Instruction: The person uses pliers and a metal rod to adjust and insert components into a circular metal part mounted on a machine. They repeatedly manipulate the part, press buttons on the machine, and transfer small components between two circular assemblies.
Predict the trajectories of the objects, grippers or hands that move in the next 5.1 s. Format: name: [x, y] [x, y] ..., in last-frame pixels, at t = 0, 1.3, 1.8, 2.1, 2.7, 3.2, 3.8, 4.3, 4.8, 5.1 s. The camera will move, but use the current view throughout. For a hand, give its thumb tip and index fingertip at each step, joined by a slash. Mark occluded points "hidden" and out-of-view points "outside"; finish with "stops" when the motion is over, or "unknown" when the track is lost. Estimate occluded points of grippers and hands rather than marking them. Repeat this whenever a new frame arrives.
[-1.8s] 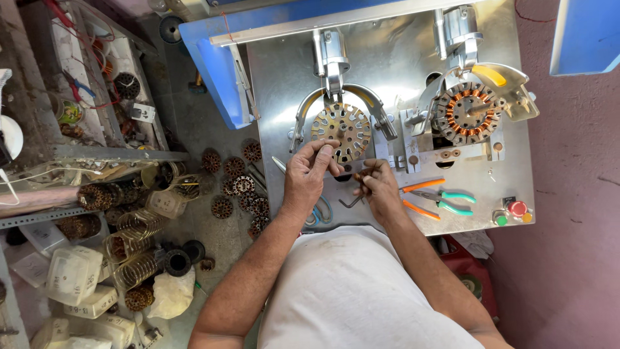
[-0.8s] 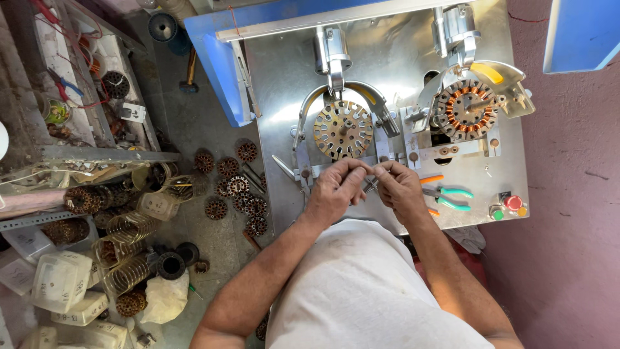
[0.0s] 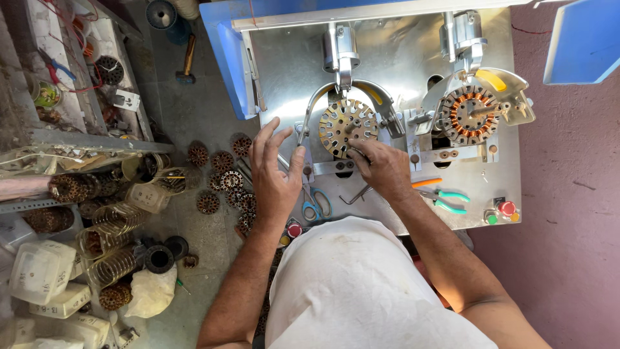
left hand: [303, 150]/[290, 132] [339, 162]/[350, 172] [332, 153]/[339, 172] [333, 155]/[341, 171] [349, 163]/[362, 176] [328, 160]/[345, 172] [307, 228]/[312, 208] [263, 346]/[272, 324] outside outside
right hand: [348, 152]/[350, 142] [356, 175]/[355, 168] [363, 150]/[361, 147] [362, 152]/[359, 152] [358, 194]/[356, 189] [343, 207]/[337, 177] [315, 268]/[292, 245] outside outside [213, 310]/[202, 299]

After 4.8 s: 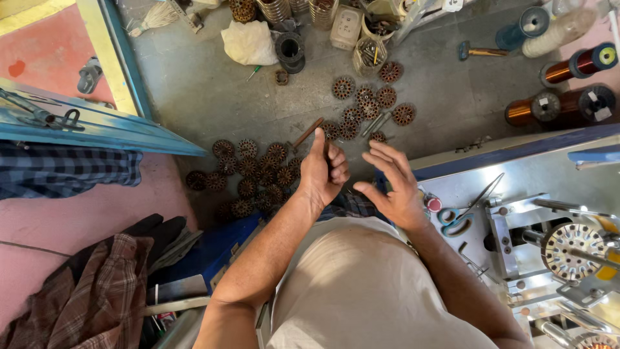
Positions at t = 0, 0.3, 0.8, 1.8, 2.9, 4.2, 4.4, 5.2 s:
unwound slotted metal stator core: [573, 252] [573, 252] [573, 252] [573, 252] [573, 252] [573, 252] [573, 252] [517, 280]
left hand: [315, 129]/[327, 156] [288, 83]/[300, 105] [294, 42]/[310, 41] outside/[268, 6] [466, 140]/[464, 145] [534, 285]/[549, 271] [533, 289]/[547, 273] [502, 289]/[511, 281]
right hand: [356, 185]/[365, 158] [391, 148]/[399, 134] [385, 173]/[393, 172] [389, 183]/[391, 185] [439, 242]/[437, 242] [514, 291]/[536, 315] [511, 299]/[538, 319] [530, 337]/[539, 332]

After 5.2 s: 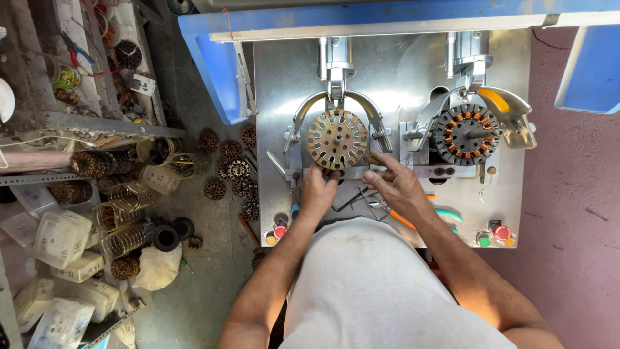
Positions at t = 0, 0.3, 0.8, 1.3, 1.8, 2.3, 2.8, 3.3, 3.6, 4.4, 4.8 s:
unwound slotted metal stator core: [337, 140] [335, 142] [337, 141] [337, 140] [337, 137] [337, 136] [337, 137] [337, 137] [336, 126] stops
left hand: [335, 170]/[330, 156] [335, 158]/[328, 145] [336, 150]/[329, 140] [337, 154]/[332, 144] [337, 152]/[332, 143] [338, 152]/[330, 145] [337, 152]/[329, 144] [338, 152]/[329, 142] [338, 164]/[329, 147] [293, 239]/[269, 221] [299, 242]/[268, 217]
right hand: [368, 175]/[374, 150] [361, 170]/[368, 141] [353, 182]/[371, 138] [351, 164]/[370, 128] [349, 166]/[371, 126] [349, 165]/[372, 124] [348, 166]/[370, 125] [347, 167]/[372, 124] [362, 175]/[375, 140] [368, 133]/[363, 128] [381, 152]/[376, 149]

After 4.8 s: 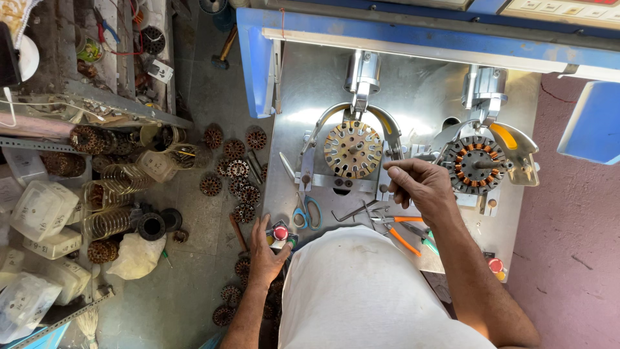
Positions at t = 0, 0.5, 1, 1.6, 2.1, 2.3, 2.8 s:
unwound slotted metal stator core: [353, 149] [353, 149] [353, 149] [353, 149] [353, 149] [358, 126] [355, 122]
left hand: [291, 245]/[266, 215] [292, 244]/[267, 211] [294, 238]/[267, 209] [284, 230]/[267, 210] [332, 190]/[311, 161] [374, 161]/[326, 118] [377, 150]/[325, 113]
right hand: [393, 170]/[388, 167] [387, 176]/[381, 172] [381, 178]/[375, 176] [378, 175]/[372, 174] [404, 95]/[411, 80] [374, 66]/[371, 72] [361, 69]/[362, 73]

